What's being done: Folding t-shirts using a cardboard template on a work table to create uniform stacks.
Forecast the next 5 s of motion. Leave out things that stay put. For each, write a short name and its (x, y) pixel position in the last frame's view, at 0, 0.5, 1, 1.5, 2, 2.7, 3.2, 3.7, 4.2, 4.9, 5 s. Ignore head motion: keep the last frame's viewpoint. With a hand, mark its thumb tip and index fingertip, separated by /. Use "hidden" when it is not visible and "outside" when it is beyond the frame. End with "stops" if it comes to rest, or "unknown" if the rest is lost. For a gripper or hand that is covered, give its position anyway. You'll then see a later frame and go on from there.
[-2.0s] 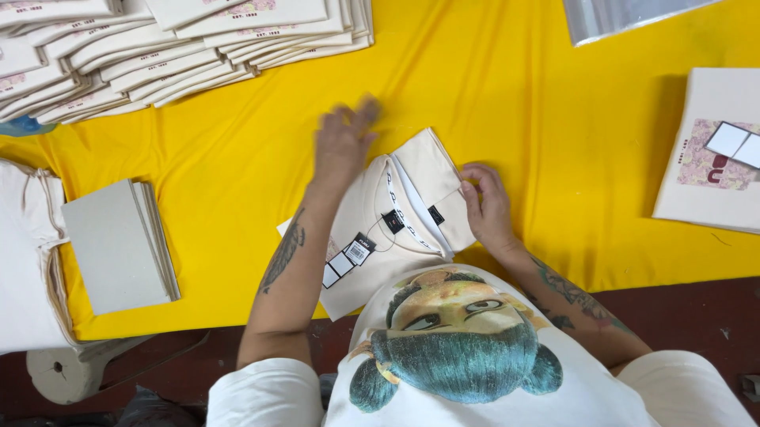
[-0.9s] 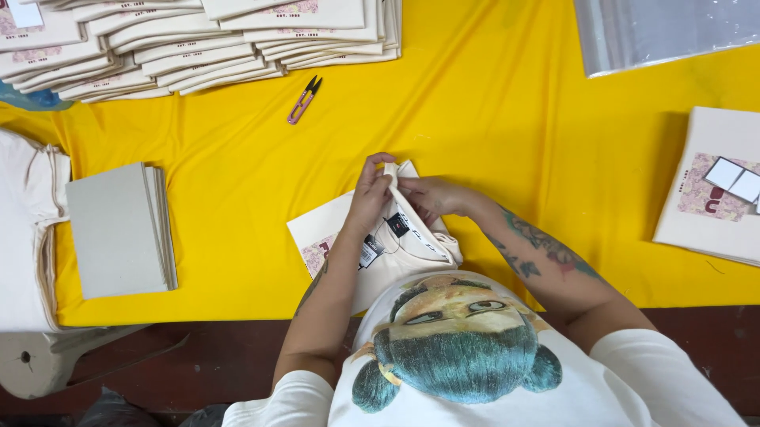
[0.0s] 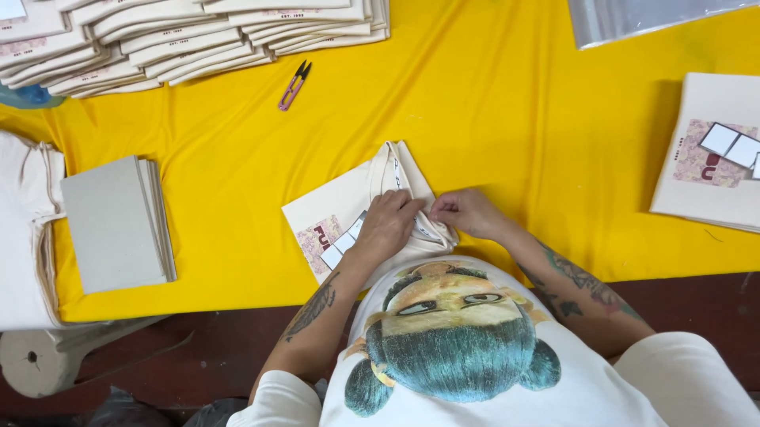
folded cream FUBU t-shirt: (362, 216) (359, 218) (356, 222) (359, 220) (365, 223) (367, 229) (370, 227) (371, 226) (373, 213) (231, 210) (196, 209)
left hand: (411, 213)/(423, 207) (411, 231)/(419, 225) (429, 252)/(437, 252) (422, 242)/(430, 239) (433, 237)/(442, 229) (402, 153)/(410, 149) (401, 141)/(406, 137) (405, 144)/(397, 134) (376, 163)/(374, 144) (187, 251)/(192, 208) (141, 230)/(152, 206)
right hand: (436, 213)/(432, 210) (445, 238)/(439, 232) (431, 236)/(430, 228) (448, 242)/(446, 224) (483, 200)/(484, 189) (430, 236)/(425, 204) (400, 148)/(403, 136) (392, 134)/(400, 125) (430, 222)/(429, 191) (181, 178)/(171, 172) (123, 156)/(124, 148)

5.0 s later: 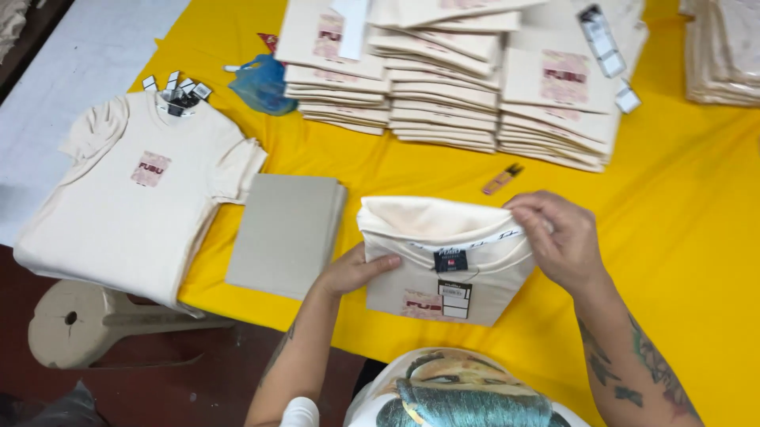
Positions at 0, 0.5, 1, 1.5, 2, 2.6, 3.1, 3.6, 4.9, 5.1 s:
folded cream FUBU t-shirt: (445, 259) outside (338, 3) (332, 28) stops
cream FUBU t-shirt with hang tag: (133, 196) (133, 196) (133, 196) (133, 196) (133, 196) (164, 193) (152, 175) (268, 315) outside (512, 389)
left hand: (398, 260)/(408, 241) outside outside (223, 219)/(225, 214) (191, 260)/(184, 249) (194, 225)/(202, 226) unknown
right hand: (518, 208)/(510, 201) (437, 228)/(445, 216) (442, 235)/(449, 224) (439, 228)/(447, 217) (293, 302)/(293, 295) (186, 256)/(193, 244) (76, 222)/(71, 199) outside unknown

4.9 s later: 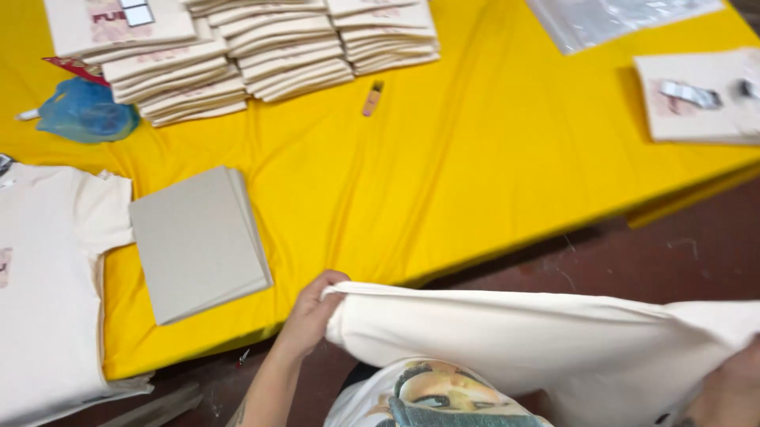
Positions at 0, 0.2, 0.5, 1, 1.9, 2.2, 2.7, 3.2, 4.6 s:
cream FUBU t-shirt with hang tag: (534, 350) (462, 252) (403, 200) (387, 192) (403, 193) (419, 187) stops
gray cardboard template sheet: (198, 244) (198, 244) (198, 244) (198, 244) (198, 244) (201, 243) (200, 249) (243, 158) (503, 173)
left hand: (341, 291)/(345, 288) (281, 191)/(285, 190) (268, 135)/(269, 138) (266, 140)/(246, 123) (276, 270)/(257, 257) (260, 237)/(224, 231) (253, 245)/(236, 238) (272, 215)/(273, 208) (508, 129)/(510, 127)

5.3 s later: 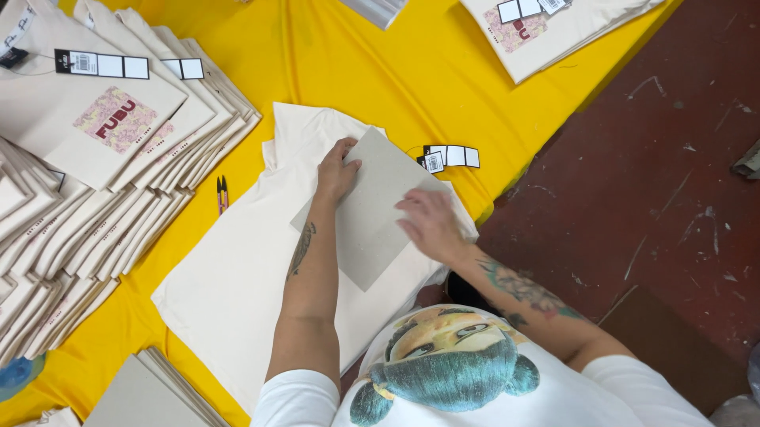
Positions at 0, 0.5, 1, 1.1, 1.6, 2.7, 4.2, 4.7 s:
cream FUBU t-shirt with hang tag: (309, 255) (309, 255) (309, 255) (309, 255) (319, 280) (345, 277) stops
gray cardboard template sheet: (370, 208) (369, 207) (373, 213) (374, 213) (375, 211) (370, 269) stops
left hand: (357, 162)/(354, 143) (358, 161)/(354, 144) (349, 164)/(346, 160) (322, 159)/(309, 146) (325, 187)/(309, 174) (212, 312)/(218, 299) (206, 357)/(191, 352) (270, 304)/(270, 302)
right hand: (399, 217)/(398, 202) (367, 215)/(364, 187) (370, 220)/(366, 192) (370, 219)/(367, 192) (371, 218)/(367, 191) (390, 214)/(382, 202) (381, 215)/(382, 186) (387, 207)/(388, 184)

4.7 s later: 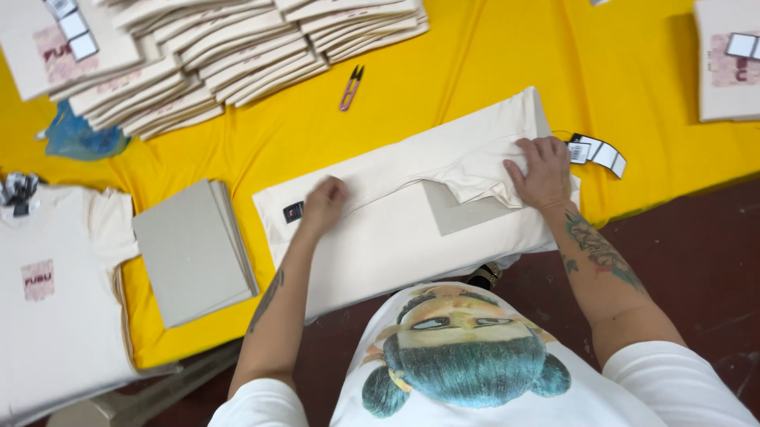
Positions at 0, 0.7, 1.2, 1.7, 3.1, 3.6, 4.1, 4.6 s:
cream FUBU t-shirt with hang tag: (416, 208) (432, 198) (444, 192) (420, 202) (421, 184) (403, 187) (399, 184) (402, 190)
left hand: (347, 193)/(347, 192) (529, 94)/(513, 96) (504, 165)/(489, 159) (504, 271)/(501, 271) (341, 269)/(338, 246) (278, 251)/(273, 257) (269, 234)/(263, 227) (440, 189)/(438, 179)
right hand: (505, 161)/(519, 141) (513, 156)/(530, 148) (512, 150)/(519, 133) (506, 158)/(498, 149) (517, 142)/(524, 140) (516, 133)/(522, 137) stops

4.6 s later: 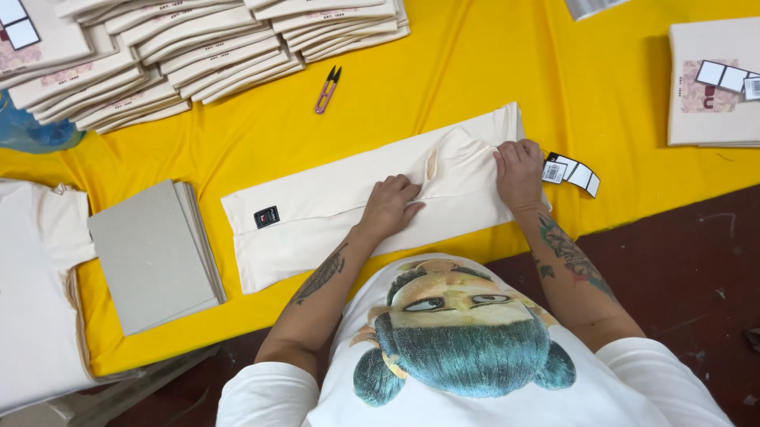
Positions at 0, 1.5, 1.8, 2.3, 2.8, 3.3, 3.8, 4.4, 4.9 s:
cream FUBU t-shirt with hang tag: (380, 204) (383, 201) (381, 202) (383, 206) (384, 201) (382, 194) (472, 166) (464, 165) (480, 159)
left hand: (419, 202)/(418, 191) (483, 156)/(479, 156) (487, 158)/(483, 157) (476, 156)/(475, 145) (261, 243)/(223, 236) (272, 227)/(249, 224) (475, 123)/(479, 119) (537, 139)/(522, 127) (552, 139)/(544, 130)
right hand: (495, 150)/(499, 152) (501, 145)/(506, 150) (499, 155)/(502, 153) (469, 195)/(474, 174) (460, 196)/(468, 169) (417, 231)/(422, 199) (419, 250)/(423, 213) (519, 222)/(539, 204) (537, 197)/(545, 200)

